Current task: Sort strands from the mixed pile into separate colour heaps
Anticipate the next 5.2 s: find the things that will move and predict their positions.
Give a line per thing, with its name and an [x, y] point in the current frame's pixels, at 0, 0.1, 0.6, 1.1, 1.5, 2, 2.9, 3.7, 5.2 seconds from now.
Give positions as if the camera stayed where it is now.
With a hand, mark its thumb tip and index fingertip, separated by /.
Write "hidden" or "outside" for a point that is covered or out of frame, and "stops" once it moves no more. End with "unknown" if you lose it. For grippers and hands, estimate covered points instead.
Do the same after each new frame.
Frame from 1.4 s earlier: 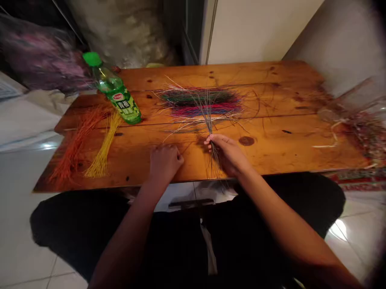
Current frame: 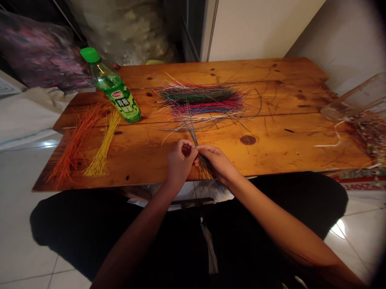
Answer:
bundle of grey strands: [197, 146] [197, 146] [206, 141] [199, 147] [197, 145] [196, 146] [203, 143] [225, 129] [227, 128]
left hand: [194, 149]/[193, 148] [194, 148]/[193, 148] [185, 142]/[187, 145] [200, 148]/[200, 150] [194, 145]/[195, 148] [193, 146]/[193, 150] [178, 138]/[179, 134] [201, 149]/[199, 135] [195, 149]/[194, 135]
right hand: [196, 148]/[195, 156] [196, 148]/[195, 156] [206, 141]/[203, 145] [199, 148]/[198, 153] [199, 149]/[197, 154] [197, 150]/[196, 156] [203, 145]/[202, 151] [224, 129]/[222, 131] [226, 127]/[225, 131]

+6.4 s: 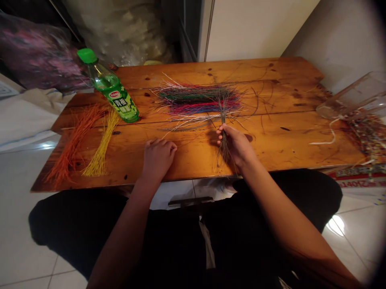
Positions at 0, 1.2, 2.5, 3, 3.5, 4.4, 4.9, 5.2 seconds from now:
bundle of grey strands: [224, 127] [219, 129] [217, 130] [213, 132] [181, 160] stops
left hand: [174, 149]/[174, 152] [169, 153]/[168, 155] [188, 182]/[194, 170] [178, 164]/[177, 163] [179, 163]/[176, 163] [167, 158]/[164, 158] [158, 153]/[155, 155] [159, 153]/[156, 156]
right hand: [223, 126]/[221, 130] [218, 128]/[217, 133] [217, 130]/[215, 134] [212, 133]/[211, 137] [181, 162]/[180, 170] [179, 162]/[181, 172] [180, 161]/[183, 169] [181, 161]/[183, 169]

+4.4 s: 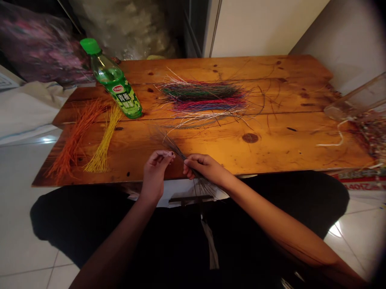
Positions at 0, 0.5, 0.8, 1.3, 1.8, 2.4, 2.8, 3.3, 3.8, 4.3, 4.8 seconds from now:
bundle of grey strands: [185, 159] [186, 157] [186, 157] [186, 158] [185, 158] [187, 157] [189, 154] [197, 145] [199, 143] [201, 141] [214, 132]
left hand: [172, 155]/[168, 156] [163, 150]/[159, 152] [163, 150]/[160, 153] [167, 152]/[163, 153] [163, 151]/[160, 152] [166, 151]/[163, 152] [157, 147]/[156, 148] [184, 141]/[180, 126] [183, 144]/[179, 132] [184, 147]/[178, 135] [187, 142]/[186, 130]
right hand: [184, 160]/[185, 171] [185, 159]/[188, 167] [186, 159]/[188, 167] [186, 159]/[188, 169] [186, 159]/[188, 169] [187, 159]/[191, 169] [189, 155]/[191, 164] [198, 147]/[198, 154] [200, 144]/[198, 150] [202, 143]/[201, 149] [213, 134]/[216, 137]

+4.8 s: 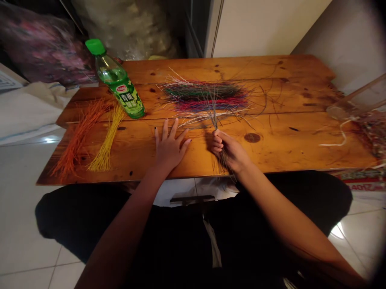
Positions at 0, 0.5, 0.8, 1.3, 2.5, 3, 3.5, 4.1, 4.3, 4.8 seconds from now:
single grey strand: hidden hidden hidden hidden hidden [194, 143] [198, 148] [208, 164] [211, 175] [187, 155]
left hand: [189, 141]/[188, 130] [181, 141]/[176, 140] [186, 146]/[188, 139] [196, 157]/[185, 139] [194, 154]/[188, 138] [189, 152]/[192, 146] [193, 161]/[196, 155] [202, 178]/[210, 173] [202, 176]/[209, 175] [178, 159]/[182, 160]

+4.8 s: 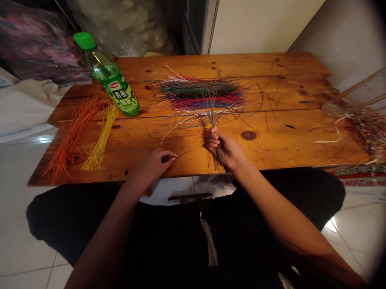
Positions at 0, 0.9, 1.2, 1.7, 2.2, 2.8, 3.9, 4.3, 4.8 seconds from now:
bundle of grey strands: [213, 128] [213, 129] [213, 129] [213, 129] [204, 135] [201, 138] [241, 118] [199, 135] [189, 150]
single grey strand: [183, 153] [170, 142] [150, 136] [118, 132] [168, 144] [184, 152] [173, 146] [190, 154] hidden
left hand: [174, 158]/[178, 159] [164, 147]/[162, 141] [145, 136]/[142, 134] [115, 130]/[110, 129] [167, 143]/[163, 142] [186, 154]/[183, 150] [174, 148]/[165, 141] [190, 158]/[188, 153] [171, 143]/[179, 142]
right hand: [212, 130]/[217, 132] [211, 130]/[216, 133] [211, 131]/[215, 134] [211, 131]/[216, 133] [204, 134]/[204, 142] [202, 139]/[200, 147] [238, 116]/[240, 119] [200, 134]/[201, 142] [192, 152]/[192, 159]

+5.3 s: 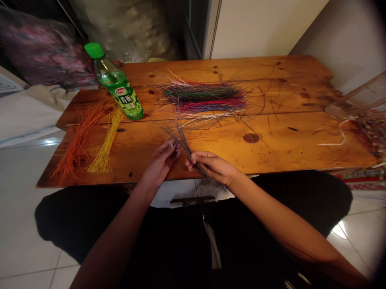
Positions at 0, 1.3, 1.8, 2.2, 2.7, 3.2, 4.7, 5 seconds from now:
bundle of grey strands: [191, 155] [191, 151] [190, 151] [190, 152] [190, 152] [227, 127] [222, 129] [221, 129]
left hand: [175, 146]/[177, 143] [189, 155]/[189, 155] [187, 153]/[185, 152] [185, 152]/[183, 152] [188, 154]/[186, 155] [186, 146]/[185, 134] [185, 143]/[187, 132] [186, 140]/[186, 132]
right hand: [192, 159]/[193, 162] [191, 152]/[190, 160] [191, 153]/[192, 161] [191, 152]/[192, 161] [191, 154]/[192, 162] [224, 126]/[227, 131] [220, 129]/[224, 133] [218, 130]/[221, 134]

